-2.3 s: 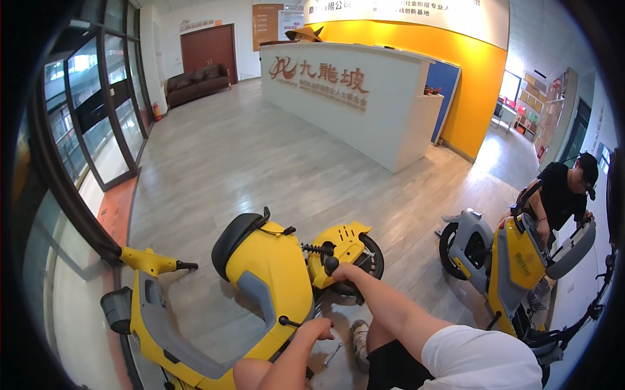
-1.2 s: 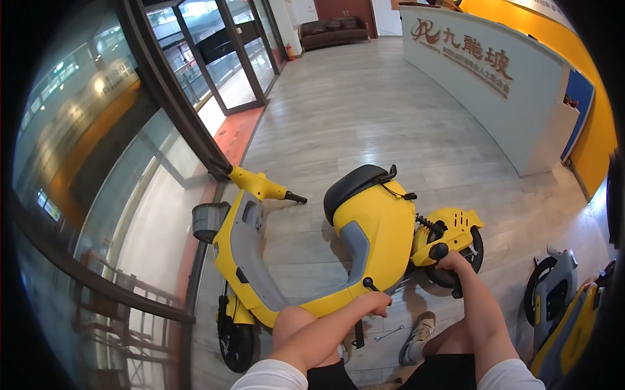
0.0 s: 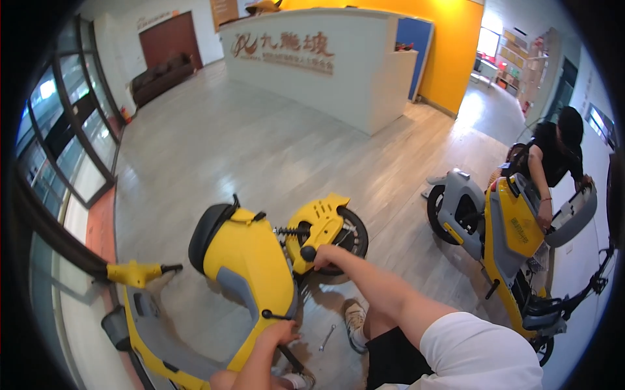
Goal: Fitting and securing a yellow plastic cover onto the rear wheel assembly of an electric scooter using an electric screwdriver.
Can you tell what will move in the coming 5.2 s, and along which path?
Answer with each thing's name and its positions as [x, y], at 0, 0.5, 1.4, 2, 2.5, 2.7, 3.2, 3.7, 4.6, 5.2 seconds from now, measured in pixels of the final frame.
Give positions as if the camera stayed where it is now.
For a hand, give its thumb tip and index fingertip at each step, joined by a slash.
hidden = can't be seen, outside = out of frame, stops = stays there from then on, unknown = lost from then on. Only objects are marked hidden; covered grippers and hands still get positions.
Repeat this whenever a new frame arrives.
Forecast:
black cordless drill: [311, 254] [324, 241] [323, 241] [325, 239] [325, 241] [325, 241] [322, 249] [320, 246] [417, 283] [406, 315]
right hand: [316, 271]/[323, 264] [327, 258]/[327, 255] [325, 259]/[327, 258] [328, 258]/[330, 256] [326, 259]/[328, 256] [326, 260]/[328, 257] [329, 259]/[330, 253] [334, 255]/[336, 246] [414, 295]/[418, 288] [406, 325]/[410, 317]

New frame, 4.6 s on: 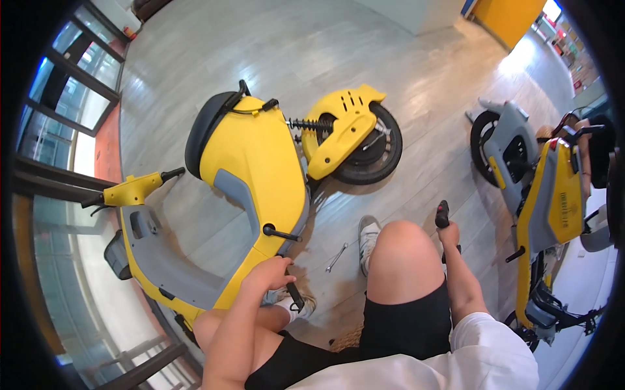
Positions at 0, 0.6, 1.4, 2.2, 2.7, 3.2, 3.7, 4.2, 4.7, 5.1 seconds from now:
black cordless drill: [442, 216] [423, 248] [432, 142] [363, 146] [363, 149] [365, 147] [357, 150] [326, 171] [332, 159] [353, 152]
left hand: [292, 279]/[290, 262] [305, 275]/[303, 263] [326, 251]/[323, 232] [297, 255]/[294, 239] [300, 250]/[298, 234] [300, 250]/[298, 234] [300, 249]/[299, 233] [294, 248]/[293, 233] [294, 246]/[293, 231] [303, 244]/[302, 230]
right hand: [437, 229]/[442, 222] [420, 259]/[426, 251] [423, 158]/[430, 154] [361, 165]/[366, 163] [366, 168]/[369, 166] [368, 167]/[371, 166] [359, 172]/[360, 167] [345, 175]/[342, 167] [351, 168]/[352, 162] [366, 169]/[367, 158]

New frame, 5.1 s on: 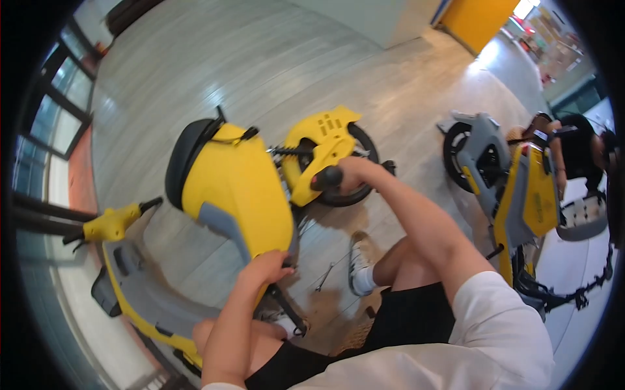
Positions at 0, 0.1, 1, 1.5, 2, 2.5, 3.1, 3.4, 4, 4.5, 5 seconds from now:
black cordless drill: [329, 178] [323, 177] [328, 187] [327, 185] [302, 184] [306, 191] [300, 167] [376, 155] [408, 262] [392, 251] [398, 260]
left hand: [290, 272]/[287, 258] [286, 275]/[283, 260] [289, 276]/[286, 260] [289, 276]/[285, 261] [275, 278]/[273, 263] [275, 277]/[272, 262] [265, 288]/[261, 271] [273, 286]/[270, 269] [271, 292]/[268, 281] [291, 294]/[285, 284] [325, 284]/[318, 279]
right hand: [343, 194]/[342, 183] [338, 193]/[339, 183] [346, 189]/[343, 181] [344, 190]/[341, 180] [320, 198]/[317, 185] [316, 190]/[312, 179] [314, 160]/[307, 156] [387, 164]/[383, 148] [405, 271]/[412, 264] [394, 265]/[401, 257] [394, 272]/[406, 258]

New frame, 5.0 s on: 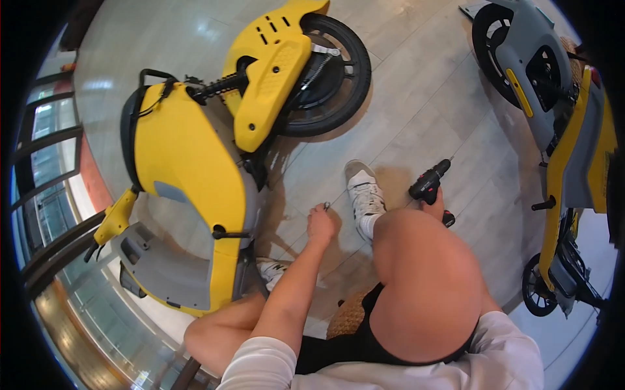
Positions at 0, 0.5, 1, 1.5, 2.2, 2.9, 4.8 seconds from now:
black cordless drill: [428, 185] [430, 186] [424, 172] [592, 134] [276, 280] [267, 242] hidden
small silver wrench: [325, 208] [325, 211] [300, 228] [244, 271] [198, 264] [215, 295] hidden
left hand: [331, 219]/[324, 212] [325, 217]/[321, 214] [313, 231]/[308, 226] [257, 273]/[268, 272] [207, 259]/[217, 256] [227, 284]/[233, 284] unknown
right hand: [422, 201]/[438, 184] [425, 204]/[442, 188] [431, 188]/[440, 177] [551, 176]/[589, 128] [305, 280]/[270, 262] [292, 251]/[264, 227] unknown

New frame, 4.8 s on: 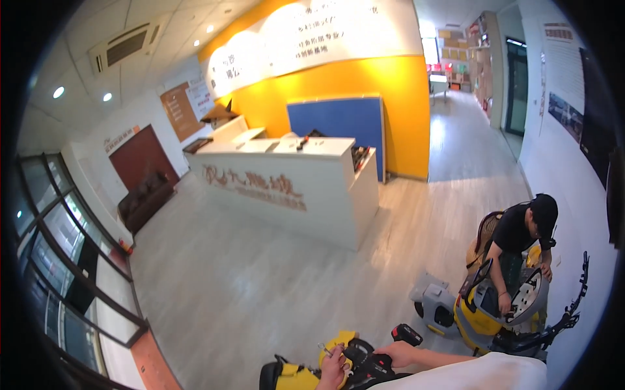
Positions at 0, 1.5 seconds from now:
black cordless drill: [369, 363] [359, 237]
small silver wrench: [329, 355] [322, 234]
left hand: [338, 347]/[343, 346] [330, 227]/[334, 228]
right hand: [389, 364]/[373, 356] [366, 236]/[355, 231]

